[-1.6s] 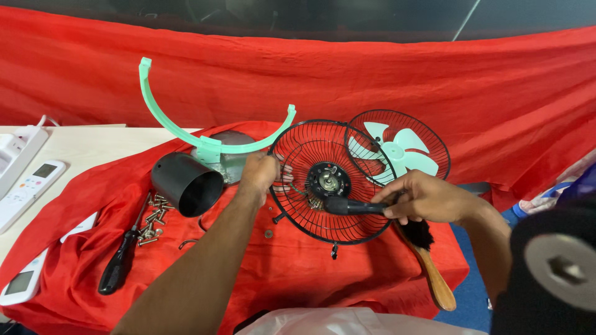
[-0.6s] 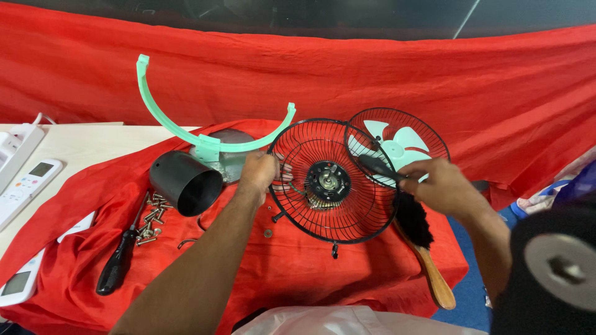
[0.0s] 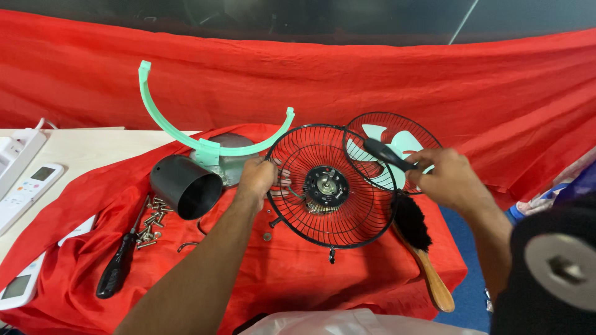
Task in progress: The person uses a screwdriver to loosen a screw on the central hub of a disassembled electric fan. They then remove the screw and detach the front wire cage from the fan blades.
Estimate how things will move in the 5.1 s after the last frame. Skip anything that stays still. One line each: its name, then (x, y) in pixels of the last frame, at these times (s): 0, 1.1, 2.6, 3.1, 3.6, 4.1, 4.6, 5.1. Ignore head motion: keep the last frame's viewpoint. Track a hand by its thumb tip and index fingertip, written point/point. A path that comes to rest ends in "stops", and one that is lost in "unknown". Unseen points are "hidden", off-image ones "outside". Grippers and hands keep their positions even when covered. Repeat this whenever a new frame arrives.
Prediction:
black-handled screwdriver: (396, 160) (376, 185) (348, 169) (348, 169) (347, 169) (305, 167) stops
left hand: (272, 170)/(276, 171) (274, 168)/(280, 169) (328, 205)/(318, 196) (338, 221)/(320, 181) (338, 225)/(322, 178) (337, 222)/(320, 169) (336, 223)/(320, 165) (336, 219)/(316, 185)
right hand: (412, 175)/(407, 162) (397, 198)/(388, 197) (330, 201)/(343, 203) (340, 195)/(345, 201) (343, 185)/(358, 170) (337, 181)/(330, 169) (329, 194)/(337, 194) (335, 199)/(342, 202)

